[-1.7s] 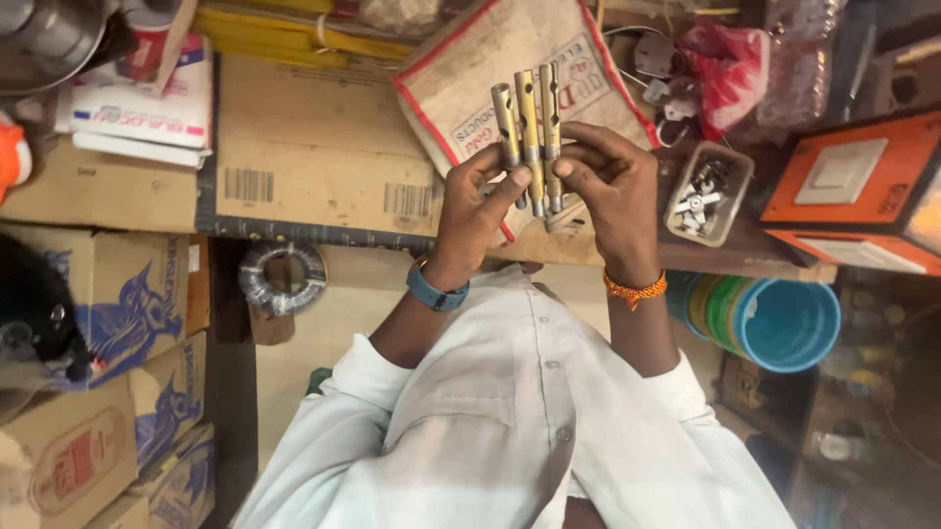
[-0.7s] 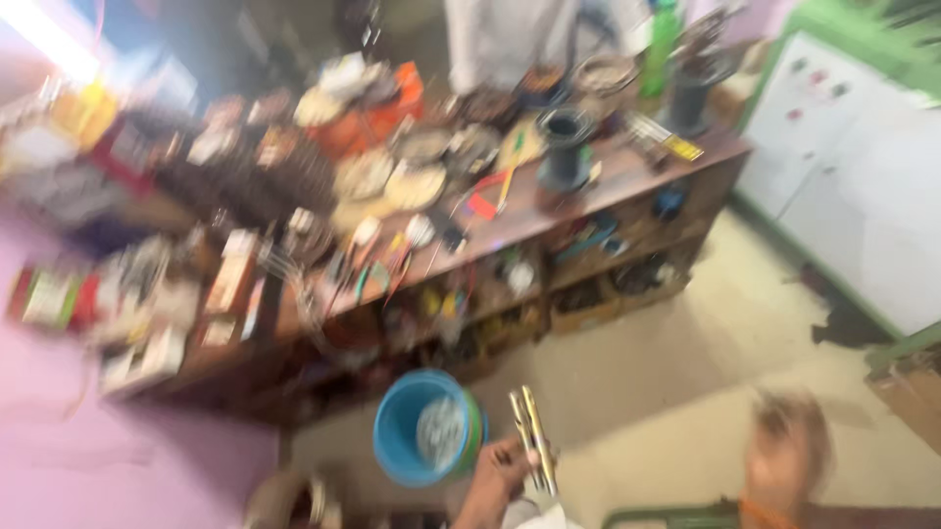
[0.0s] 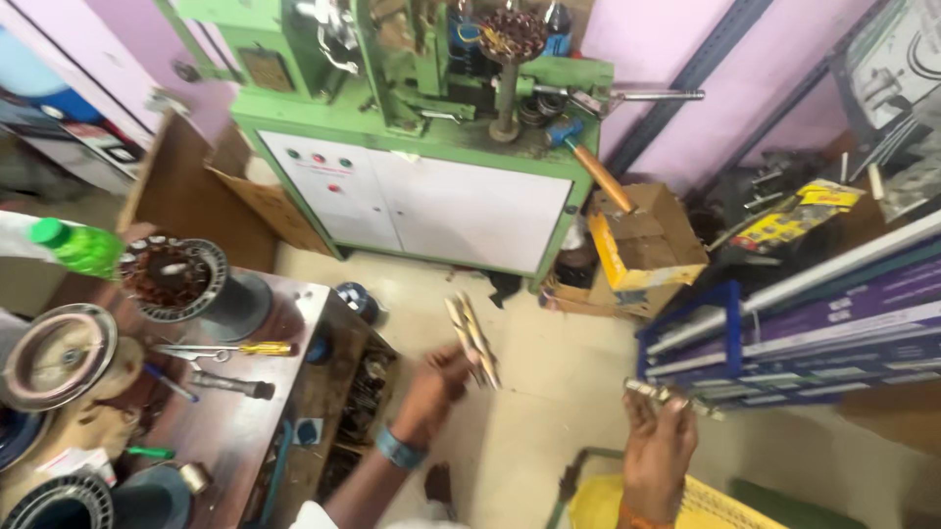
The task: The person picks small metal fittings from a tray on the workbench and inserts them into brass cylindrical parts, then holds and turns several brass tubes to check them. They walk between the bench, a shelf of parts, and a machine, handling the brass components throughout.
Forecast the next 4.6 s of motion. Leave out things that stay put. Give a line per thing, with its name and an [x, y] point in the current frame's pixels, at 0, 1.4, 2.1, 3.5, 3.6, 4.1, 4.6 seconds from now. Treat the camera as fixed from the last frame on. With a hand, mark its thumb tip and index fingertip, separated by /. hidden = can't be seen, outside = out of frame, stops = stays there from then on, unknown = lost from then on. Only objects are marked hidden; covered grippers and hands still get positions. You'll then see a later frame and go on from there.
brass tube with cross holes: [463, 338] [400, 170] [397, 163] outside outside outside outside
brass tube with cross holes: [479, 339] [408, 164] [408, 156] outside outside outside outside
brass tube with cross holes: [672, 398] [542, 29] hidden outside outside outside outside
left hand: [480, 358]/[489, 355] [418, 168]/[418, 168] [417, 163]/[420, 164] outside outside outside outside
right hand: [676, 402]/[664, 392] [532, 42]/[537, 28] outside outside outside outside outside

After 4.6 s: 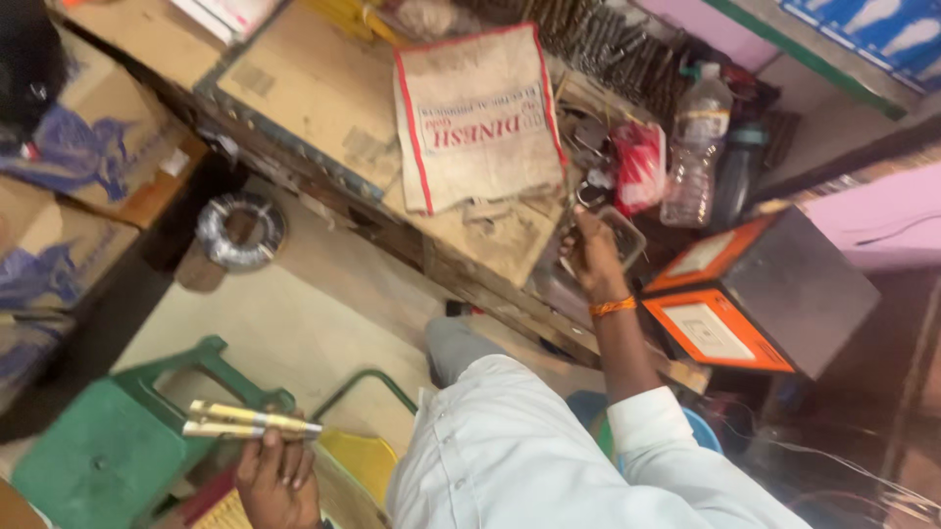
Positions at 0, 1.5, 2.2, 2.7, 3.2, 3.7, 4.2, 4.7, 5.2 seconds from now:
brass tube with cross holes: [243, 431] [164, 37] [289, 67] [335, 43] [324, 27] [333, 27] [310, 62] [305, 61] [300, 57]
brass tube with cross holes: [256, 419] [184, 48] [306, 76] [348, 44] [339, 29] [346, 30] [323, 67] [319, 66] [314, 61]
brass tube with cross holes: [570, 220] [556, 118] [545, 128] [362, 46] [357, 35] [366, 43] [493, 129] [589, 46] hidden
cloth bag with red trim: [479, 121] [392, 135] [407, 99] stops
left hand: [271, 440]/[272, 415] [177, 58]/[199, 61] [301, 94]/[290, 89] [343, 55]/[355, 60] [333, 39]/[344, 47] [338, 41]/[350, 49] [317, 74]/[332, 78] [314, 71]/[328, 77] [310, 67]/[322, 76]
right hand: [577, 209]/[572, 221] [408, 112]/[417, 99] [541, 118]/[545, 118] [366, 66]/[370, 58] [365, 50]/[365, 49] [374, 60]/[370, 60] [503, 124]/[497, 118] [584, 39]/[590, 48] outside/[598, 0]

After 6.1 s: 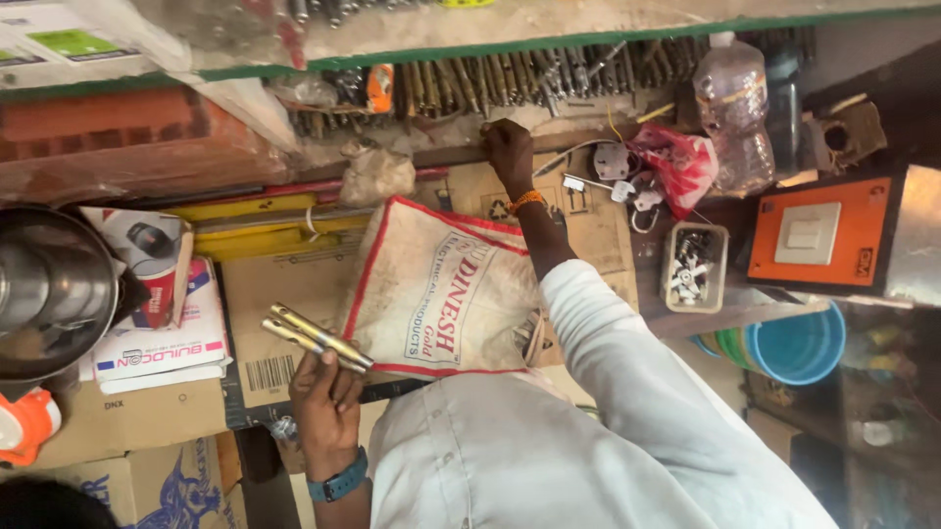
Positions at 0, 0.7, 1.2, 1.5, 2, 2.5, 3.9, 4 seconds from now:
brass tube with cross holes: [309, 344] [324, 335] [317, 347] [311, 358] [335, 354] [331, 345] [371, 302] [370, 303]
brass tube with cross holes: [322, 335] [337, 327] [327, 338] [324, 352] [348, 345] [344, 337] [385, 294] [384, 295]
silver steel tube: hidden [557, 206] [557, 206] [557, 206] [557, 206] [561, 206] [385, 283] [385, 284]
left hand: [330, 355]/[337, 341] [341, 345]/[348, 334] [334, 357]/[339, 344] [333, 371]/[336, 353] [355, 367]/[361, 345] [351, 359]/[357, 338] [394, 317]/[398, 300] [394, 317]/[397, 301]
right hand: [483, 113]/[481, 128] [568, 179]/[558, 186] [543, 88]/[540, 91] [611, 137]/[610, 138] [576, 210]/[574, 211] [558, 214]/[557, 217] [414, 292]/[404, 276] [414, 293]/[404, 277]

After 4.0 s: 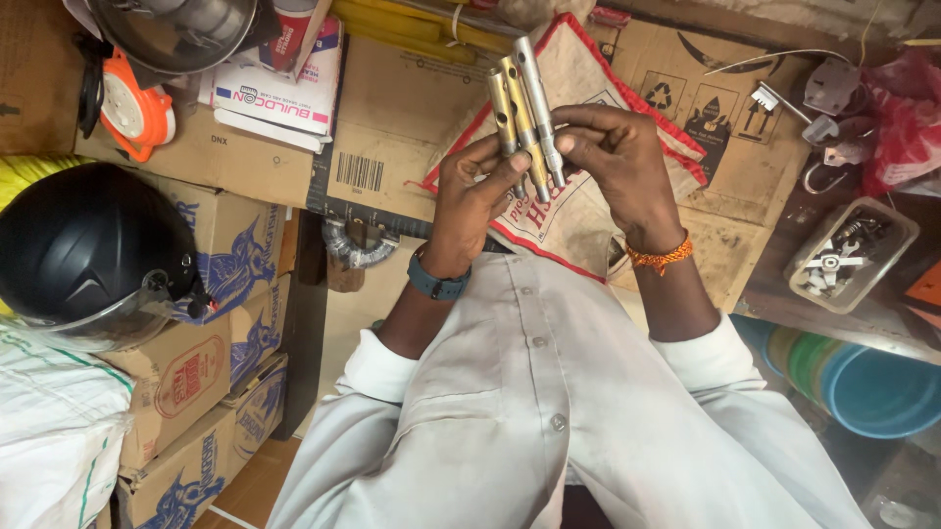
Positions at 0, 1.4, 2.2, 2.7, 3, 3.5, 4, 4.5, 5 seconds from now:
brass tube with cross holes: [506, 132] [456, 161] [484, 163] [501, 154] [484, 144] [471, 160] [455, 151] [529, 189] [511, 215]
brass tube with cross holes: [525, 129] [479, 159] [505, 161] [520, 156] [508, 152] [487, 161] [473, 150] [543, 199] [518, 228]
silver steel tube: [540, 112] [598, 115] [586, 161] [577, 154] [585, 151] [668, 94] outside [800, 320] [720, 383]
left hand: [526, 157]/[533, 144] [482, 185]/[490, 174] [513, 182]/[515, 177] [524, 176]/[529, 167] [507, 175]/[511, 166] [490, 183]/[494, 173] [475, 170]/[479, 159] [531, 218]/[538, 215] [495, 227]/[511, 215]
right hand: [558, 140]/[551, 119] [610, 117]/[583, 91] [607, 143]/[567, 151] [595, 153]/[570, 136] [613, 147]/[575, 147] [681, 102]/[666, 97] [782, 28]/outside [766, 331]/[774, 316] [702, 397]/[698, 381]

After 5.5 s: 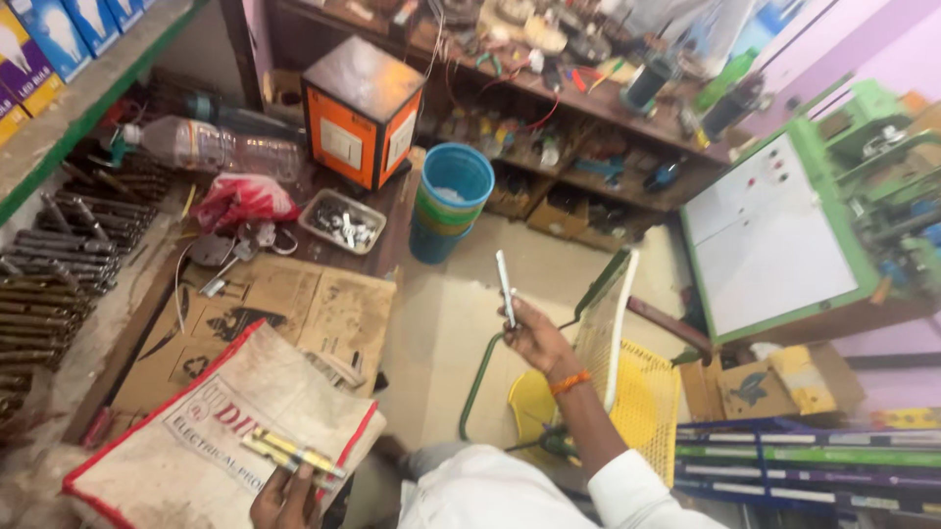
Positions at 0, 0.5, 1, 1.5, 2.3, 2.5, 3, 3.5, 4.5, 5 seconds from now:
brass tube with cross holes: [287, 461] [342, 403] [436, 307] [435, 310] [398, 280] [438, 293] [419, 302] [321, 361] [253, 386] [233, 403]
brass tube with cross holes: [303, 454] [353, 392] [446, 304] [441, 306] [408, 285] [445, 292] [425, 297] [328, 350] [260, 373] [240, 389]
silver steel tube: [506, 289] [497, 277] [512, 281] [526, 271] [563, 334] [563, 324] [503, 274] [404, 251] [290, 297] [155, 262]
left hand: [310, 452]/[306, 433] [363, 400]/[363, 399] [452, 313]/[451, 316] [444, 312]/[445, 314] [420, 278]/[422, 280] [447, 298]/[449, 299] [433, 307]/[432, 298] [344, 359]/[339, 350] [276, 374]/[267, 366] [255, 388]/[246, 381]
right hand: [517, 301]/[506, 298] [503, 283]/[496, 281] [520, 286]/[512, 287] [534, 280]/[526, 278] [570, 340]/[563, 338] [572, 333]/[564, 332] [509, 277]/[502, 276] [420, 255]/[410, 257] [310, 295]/[297, 299] [197, 268]/[180, 264]

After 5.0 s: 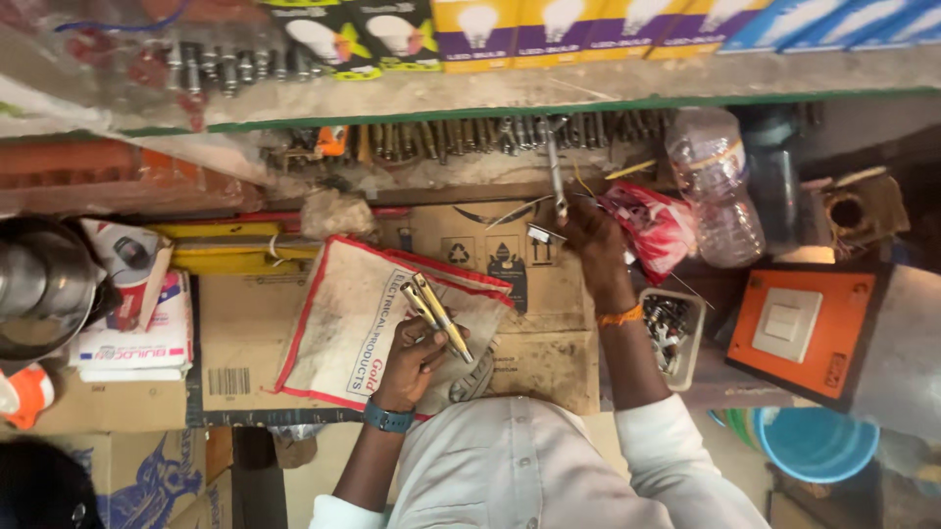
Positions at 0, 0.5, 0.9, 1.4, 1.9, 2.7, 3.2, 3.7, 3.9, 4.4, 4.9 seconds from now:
brass tube with cross holes: [428, 317] [414, 317] [477, 313] [567, 377] [566, 358] outside outside outside outside outside outside
brass tube with cross holes: [443, 317] [431, 318] [488, 319] [573, 387] [574, 366] outside outside outside outside outside outside
left hand: [443, 335]/[453, 316] [421, 342]/[424, 321] [479, 336]/[481, 328] [564, 396]/[581, 392] [571, 385]/[589, 369] outside outside outside outside outside outside
right hand: [559, 218]/[562, 194] [544, 249]/[536, 240] [665, 456]/[657, 442] outside/[634, 516] outside/[651, 517] outside outside outside outside outside outside

